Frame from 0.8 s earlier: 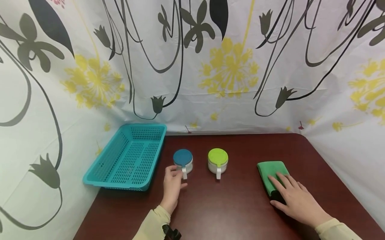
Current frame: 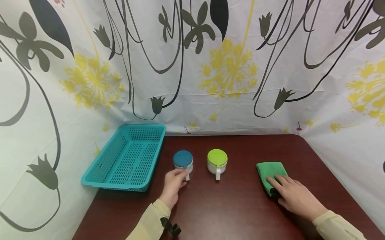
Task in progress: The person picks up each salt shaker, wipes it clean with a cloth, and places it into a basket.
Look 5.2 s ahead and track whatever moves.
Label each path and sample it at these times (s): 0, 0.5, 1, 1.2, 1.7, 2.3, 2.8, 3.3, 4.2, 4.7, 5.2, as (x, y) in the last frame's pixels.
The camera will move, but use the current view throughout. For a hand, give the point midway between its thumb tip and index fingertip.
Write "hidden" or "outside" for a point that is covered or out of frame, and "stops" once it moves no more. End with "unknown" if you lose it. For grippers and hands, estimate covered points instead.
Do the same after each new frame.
salt shaker with blue lid: (183, 163) (183, 164) (183, 163) (183, 163) (181, 163) (180, 163) (184, 164) (186, 165) (194, 171) (199, 174) (201, 175)
folded green cloth: (273, 178) (272, 177) (271, 175) (271, 175) (271, 175) (271, 175) (271, 175) (270, 170) (253, 157) (232, 159) (217, 165)
left hand: (191, 171) (189, 173) (187, 171) (186, 170) (183, 169) (183, 170) (184, 171) (183, 174) (189, 180) (193, 182) (195, 184)
right hand: (277, 188) (277, 183) (275, 179) (275, 180) (274, 182) (275, 182) (275, 181) (279, 174) (265, 159) (245, 159) (228, 168)

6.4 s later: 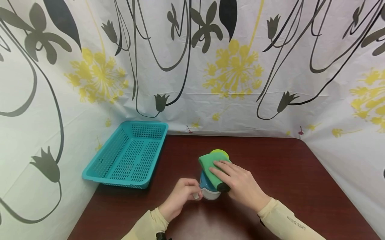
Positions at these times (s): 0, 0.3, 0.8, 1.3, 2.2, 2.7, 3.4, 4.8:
folded green cloth: (215, 170) (215, 171) (216, 170) (216, 172) (215, 180) (215, 180) (218, 175) (222, 187)
right hand: (224, 174) (222, 176) (221, 178) (221, 179) (223, 188) (224, 188) (227, 180) (231, 194)

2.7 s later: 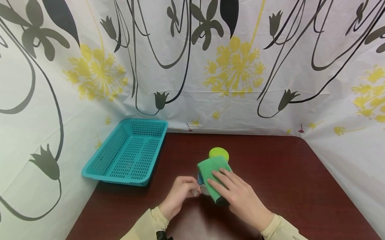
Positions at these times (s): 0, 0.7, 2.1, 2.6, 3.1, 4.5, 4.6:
folded green cloth: (215, 178) (217, 174) (222, 185) (219, 174) (218, 172) (228, 173) (228, 173)
right hand: (224, 186) (227, 179) (231, 193) (228, 180) (227, 177) (234, 172) (234, 172)

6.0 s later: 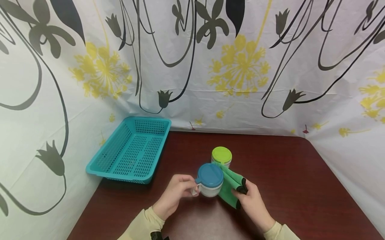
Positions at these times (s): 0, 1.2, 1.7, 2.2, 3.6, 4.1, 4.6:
salt shaker with blue lid: (211, 179) (212, 177) (211, 169) (211, 170) (212, 176) (213, 177) (214, 183)
folded green cloth: (232, 185) (234, 171) (235, 175) (234, 174) (229, 166) (230, 172) (228, 170)
left hand: (201, 187) (203, 184) (201, 175) (201, 176) (201, 181) (202, 182) (202, 186)
right hand: (234, 183) (239, 170) (239, 173) (238, 171) (232, 165) (232, 171) (232, 170)

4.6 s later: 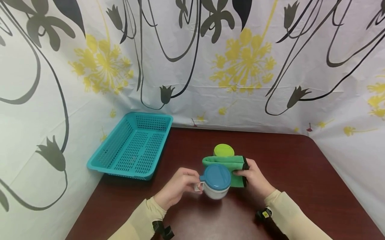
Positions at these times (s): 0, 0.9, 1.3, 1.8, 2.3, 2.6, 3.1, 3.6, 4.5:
salt shaker with blue lid: (217, 181) (220, 186) (219, 186) (219, 186) (221, 187) (221, 187) (225, 194) stops
folded green cloth: (231, 168) (233, 165) (230, 169) (232, 176) (235, 177) (235, 178) (234, 177) (234, 171) (232, 173)
left hand: (204, 184) (207, 187) (206, 186) (205, 186) (207, 186) (207, 187) (210, 190) stops
right hand: (234, 168) (238, 162) (233, 170) (234, 177) (235, 176) (232, 175) (235, 179) (239, 170) (236, 174)

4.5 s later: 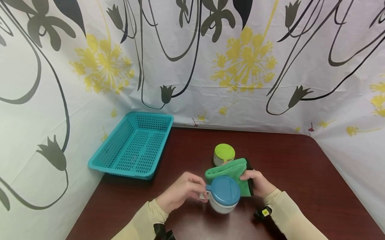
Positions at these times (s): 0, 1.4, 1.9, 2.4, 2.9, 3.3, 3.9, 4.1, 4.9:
salt shaker with blue lid: (224, 195) (227, 199) (222, 189) (218, 182) (215, 176) (211, 171) (208, 166) stops
folded green cloth: (232, 173) (233, 176) (234, 171) (237, 171) (238, 172) (236, 180) (216, 190) (215, 191) (212, 192)
left hand: (210, 191) (211, 194) (208, 189) (205, 183) (202, 179) (200, 175) (197, 173) stops
right hand: (237, 174) (238, 176) (237, 169) (239, 165) (241, 163) (236, 167) (226, 180) (224, 181) (222, 182)

